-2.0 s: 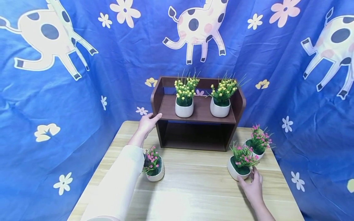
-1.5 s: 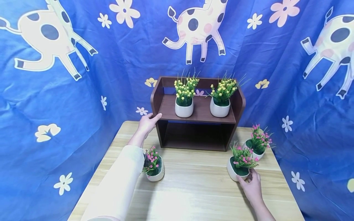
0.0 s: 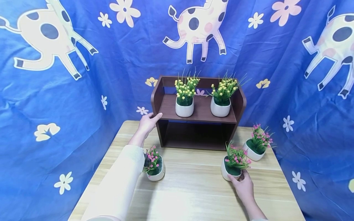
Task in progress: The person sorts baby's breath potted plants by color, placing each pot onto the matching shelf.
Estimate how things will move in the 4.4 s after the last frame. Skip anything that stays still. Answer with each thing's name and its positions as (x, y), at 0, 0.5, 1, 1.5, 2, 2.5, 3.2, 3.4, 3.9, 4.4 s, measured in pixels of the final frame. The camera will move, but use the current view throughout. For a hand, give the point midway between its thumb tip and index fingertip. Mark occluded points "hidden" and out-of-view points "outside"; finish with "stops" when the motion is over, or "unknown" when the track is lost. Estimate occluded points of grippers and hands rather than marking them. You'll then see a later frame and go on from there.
pink flower plant in white pot: (234, 165) (222, 162) (211, 153) (206, 148) (203, 145) (203, 143) (201, 140) (201, 140) (201, 139) (200, 137)
right hand: (225, 170) (214, 168) (202, 159) (197, 153) (195, 149) (194, 147) (192, 144) stops

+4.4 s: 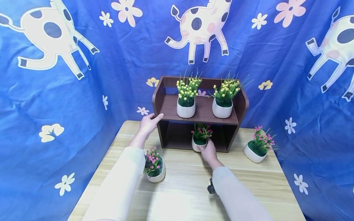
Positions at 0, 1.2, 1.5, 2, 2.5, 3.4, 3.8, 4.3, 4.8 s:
right hand: (193, 142) (191, 140) (191, 140) (192, 141) (194, 147) (207, 163) (227, 169) (242, 172) (249, 168)

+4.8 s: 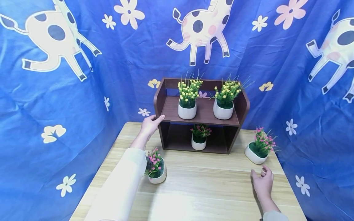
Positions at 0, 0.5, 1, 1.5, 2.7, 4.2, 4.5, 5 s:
pink flower plant in white pot: (259, 149) (259, 149) (259, 148) (258, 148) (256, 152) (253, 156) (248, 158) (238, 159)
right hand: (250, 169) (254, 161) (256, 156) (255, 154) (249, 158) (246, 162) (241, 164) (230, 166)

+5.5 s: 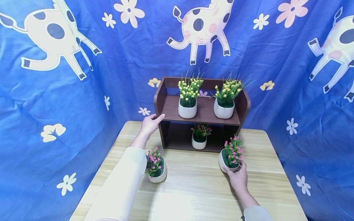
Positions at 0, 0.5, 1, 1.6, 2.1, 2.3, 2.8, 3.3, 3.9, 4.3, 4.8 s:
pink flower plant in white pot: (231, 157) (224, 152) (222, 148) (221, 145) (220, 142) (220, 142) (219, 141) stops
right hand: (223, 164) (216, 157) (213, 153) (213, 150) (212, 148) (211, 147) (212, 147) (212, 147) (212, 144) stops

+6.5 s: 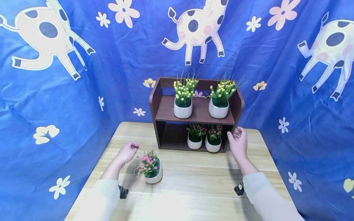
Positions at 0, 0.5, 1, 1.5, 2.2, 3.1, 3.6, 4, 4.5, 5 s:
pink flower plant in white pot: (152, 168) (152, 168) (152, 168) (153, 167) (154, 168) (161, 163) (168, 158) (170, 155) (172, 150) (173, 146)
left hand: (128, 149) (128, 168) (139, 175) (145, 171) (144, 172) (150, 166) (158, 162) (160, 158) (162, 154) (161, 151)
right hand: (225, 130) (227, 118) stops

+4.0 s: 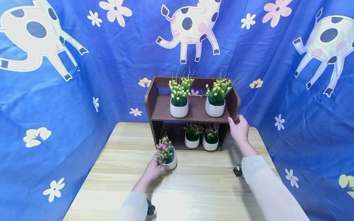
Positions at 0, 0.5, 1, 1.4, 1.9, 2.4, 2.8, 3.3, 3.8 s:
pink flower plant in white pot: (167, 155) (169, 150) (169, 146) (170, 142) (170, 140) (171, 138) stops
left hand: (157, 158) (159, 154) (158, 151) (159, 148) (161, 146) (162, 145) (163, 147) stops

